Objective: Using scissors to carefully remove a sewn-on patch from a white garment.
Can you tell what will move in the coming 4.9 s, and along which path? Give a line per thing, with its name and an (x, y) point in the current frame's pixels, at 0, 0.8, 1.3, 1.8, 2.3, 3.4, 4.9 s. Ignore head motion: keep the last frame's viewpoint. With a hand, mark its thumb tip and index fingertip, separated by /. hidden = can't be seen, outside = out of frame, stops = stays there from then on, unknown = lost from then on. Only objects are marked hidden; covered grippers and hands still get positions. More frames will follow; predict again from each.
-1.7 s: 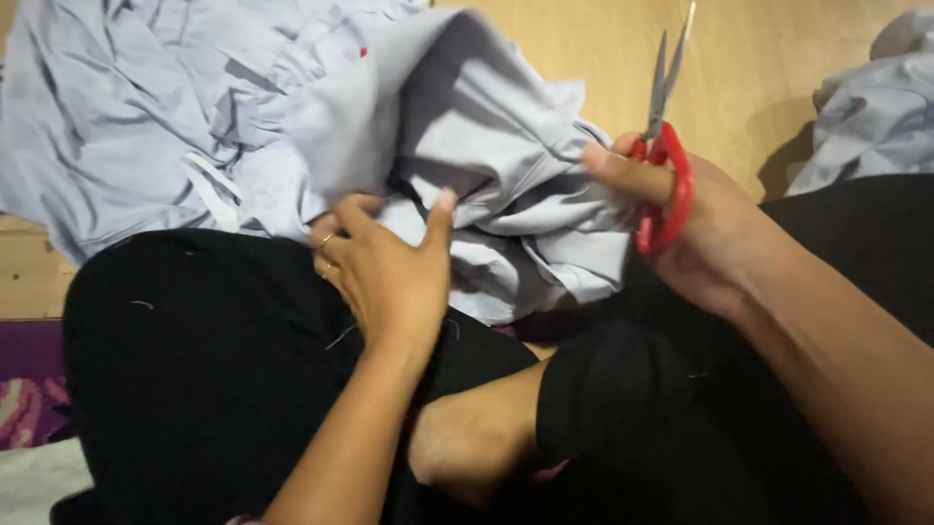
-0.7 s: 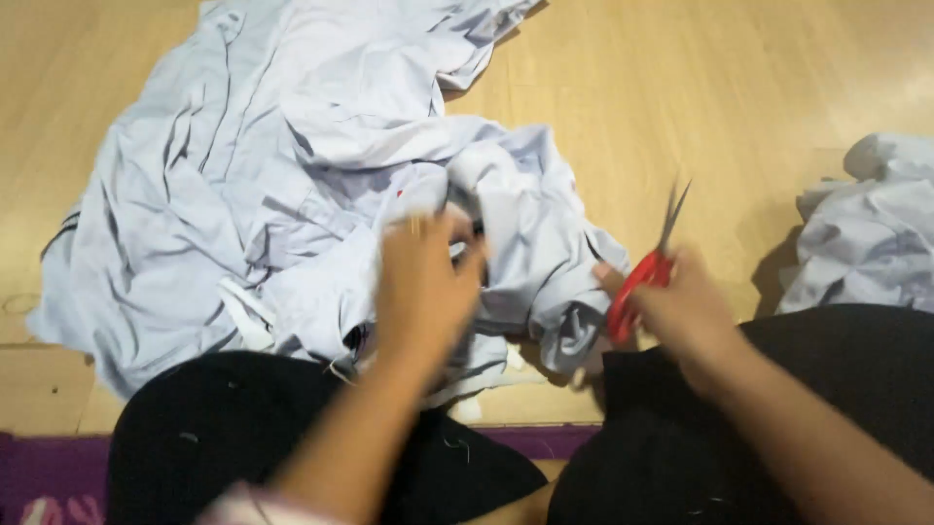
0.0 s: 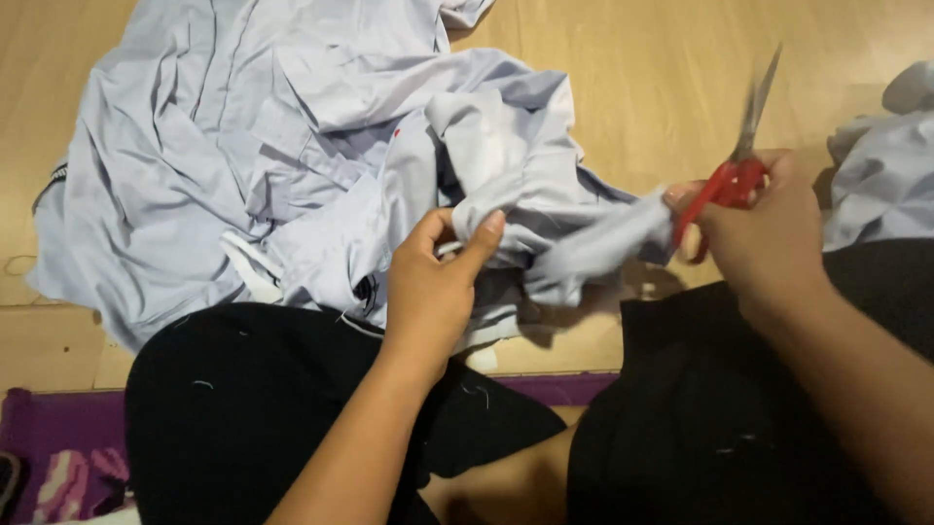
red-handled scissors: (734, 172) (603, 194) (587, 212) (600, 179) (651, 166) (604, 268) (626, 238)
left hand: (499, 217)/(485, 242) (508, 264)/(486, 274) (535, 215)/(494, 223) (529, 212)/(533, 197) (509, 239)/(497, 129) (516, 156)/(514, 177) (443, 175)/(463, 211)
right hand: (672, 201)/(727, 176) (538, 230)/(580, 204) (541, 243)/(568, 218) (540, 209)/(586, 182) (588, 190)/(627, 159) (608, 297)/(635, 251) (582, 246)/(624, 236)

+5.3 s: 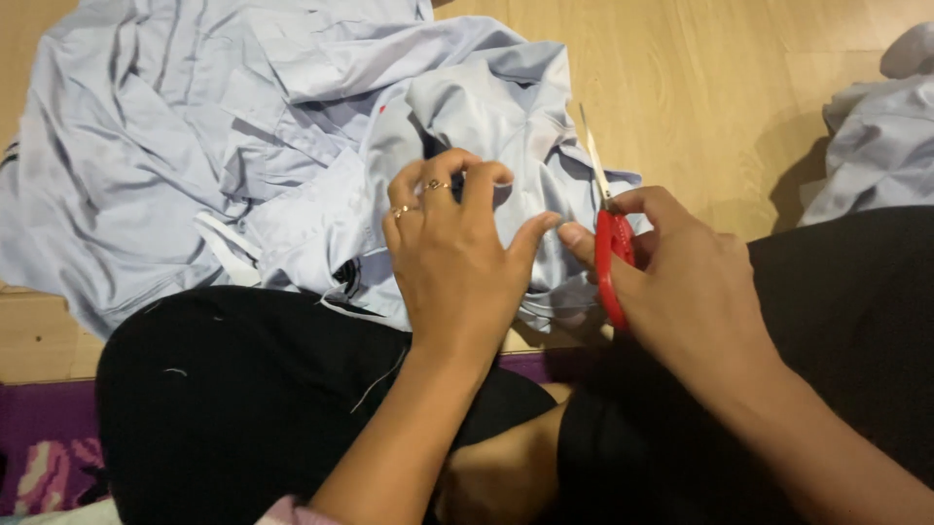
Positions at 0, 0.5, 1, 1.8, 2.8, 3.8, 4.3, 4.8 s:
red-handled scissors: (609, 219) (614, 233) (593, 259) (601, 263) (574, 297) (596, 303) (569, 291) (572, 286)
left hand: (548, 213)/(502, 189) (502, 186)/(499, 194) (372, 209)/(316, 128) (455, 198)/(461, 201) (450, 166)/(459, 194) (483, 212)/(486, 223) (472, 206)/(466, 220) (474, 204)/(471, 218)
right hand: (562, 231)/(605, 226) (572, 249)/(608, 240) (556, 289)/(589, 250) (565, 294)/(599, 256) (577, 340)/(606, 282) (602, 344)/(635, 295) (578, 321)/(604, 282) (583, 314)/(605, 277)

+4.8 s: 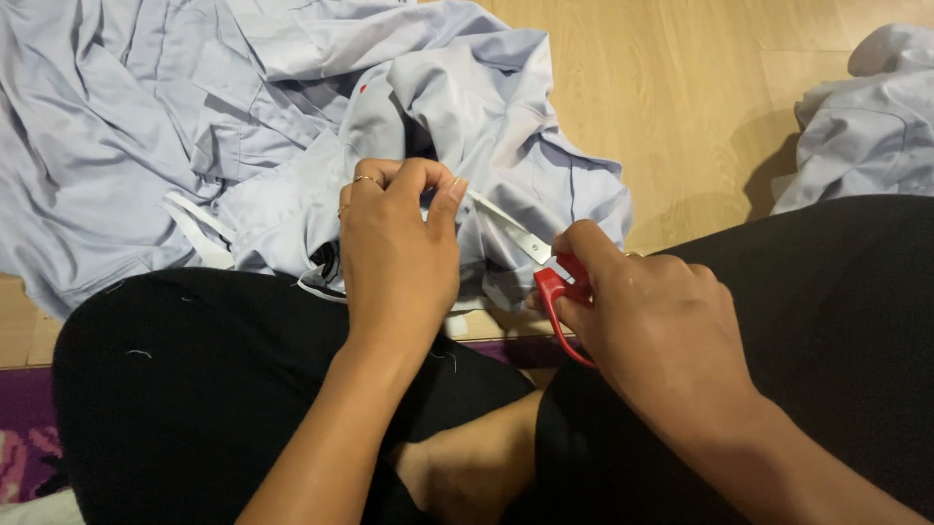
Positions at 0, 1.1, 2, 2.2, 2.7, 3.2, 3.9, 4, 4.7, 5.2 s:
red-handled scissors: (552, 270) (571, 272) (587, 230) (588, 230) (576, 205) (585, 253) (602, 248) (599, 245) (604, 238) (594, 245)
left hand: (455, 185)/(451, 199) (468, 168)/(469, 180) (384, 141)/(379, 217) (511, 217)/(474, 227) (507, 167)/(492, 172) (494, 172)/(462, 172) (504, 174)/(454, 167) (504, 175)/(452, 167) (505, 166)/(458, 165) (506, 160)/(460, 158)
right hand: (562, 298)/(583, 261) (557, 299)/(611, 247) (545, 255)/(605, 218) (543, 251)/(584, 228) (530, 235)/(563, 196) (591, 296)/(619, 240) (608, 287)/(638, 227) (606, 285)/(632, 224) (615, 281)/(626, 220) (590, 280)/(612, 233)

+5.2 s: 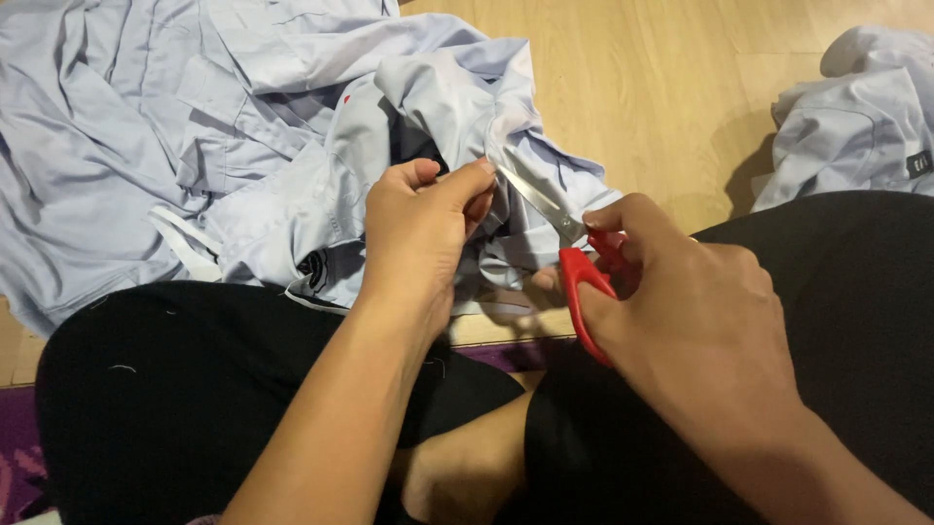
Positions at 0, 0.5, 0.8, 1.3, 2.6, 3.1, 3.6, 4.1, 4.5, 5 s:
red-handled scissors: (575, 245) (578, 233) (590, 221) (575, 243) (584, 240) (590, 233) (541, 141) (556, 119) (603, 82) (558, 168)
left hand: (486, 164)/(442, 164) (491, 167)/(446, 166) (485, 170)/(444, 166) (480, 161)/(438, 155) (485, 155)/(437, 162) (491, 164)/(447, 167) (483, 149)/(463, 149) (456, 131)/(426, 111) (458, 127)/(456, 141) (444, 106)/(444, 141)
right hand: (571, 279)/(593, 233) (594, 267)/(602, 219) (587, 243)/(607, 216) (581, 277)/(597, 230) (594, 269)/(602, 227) (598, 260)/(609, 217) (481, 160)/(521, 120) (509, 164)/(529, 116) (573, 117)/(567, 85) (507, 207)/(540, 161)

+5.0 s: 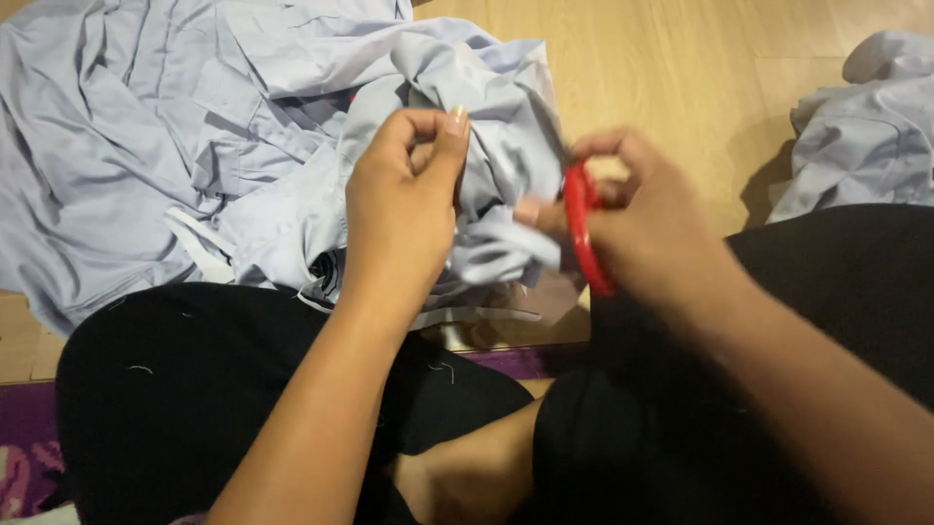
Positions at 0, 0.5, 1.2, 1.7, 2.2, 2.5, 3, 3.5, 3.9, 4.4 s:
red-handled scissors: (575, 181) (618, 154) (682, 66) (659, 70) (557, 174) (537, 188) (609, 139) (618, 134) (614, 154) (618, 207)
pale bluish-white shirt: (474, 160) (469, 169) (478, 178) (507, 171) (476, 198) (454, 211) (476, 202) (488, 201) (479, 207) (482, 215)
left hand: (461, 116)/(461, 152) (424, 66)/(432, 76) (411, 232)/(396, 217) (463, 118)/(471, 124) (454, 132)/(461, 184) (432, 168)/(446, 197) (507, 204)/(470, 185) (510, 157)/(506, 156) (440, 119)/(459, 130) (412, 75)/(462, 112)
right hand: (522, 219)/(556, 173) (557, 181)/(605, 129) (612, 77)/(663, 69) (589, 88)/(607, 63) (494, 200)/(555, 138) (484, 230)/(523, 181) (554, 161)/(582, 134) (566, 170)/(586, 125) (555, 203)/(604, 143) (580, 274)/(642, 191)

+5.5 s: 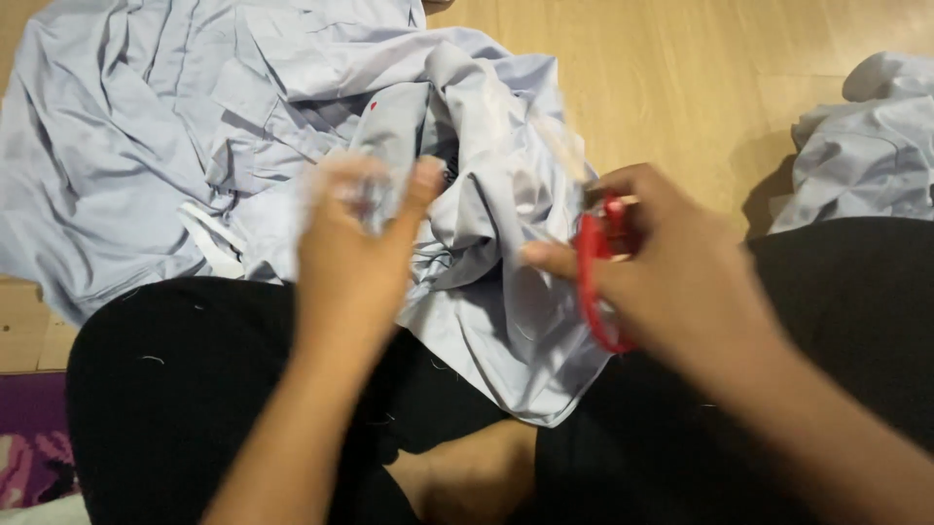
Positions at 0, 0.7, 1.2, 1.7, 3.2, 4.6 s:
red-handled scissors: (595, 226) (648, 109) (615, 110) (627, 149) (650, 86) (653, 107)
pale bluish-white shirt: (482, 211) (493, 210) (480, 209) (494, 195) (494, 171) (493, 179)
left hand: (431, 168)/(393, 184) (456, 142)/(421, 210) (473, 159)/(475, 178) (482, 125)/(450, 86) (555, 230)/(519, 204) (492, 171)/(497, 172)
right hand: (533, 256)/(589, 224) (591, 133)/(633, 96) (551, 153)/(579, 114) (571, 180)/(598, 147) (570, 89)/(619, 74) (577, 119)/(623, 97)

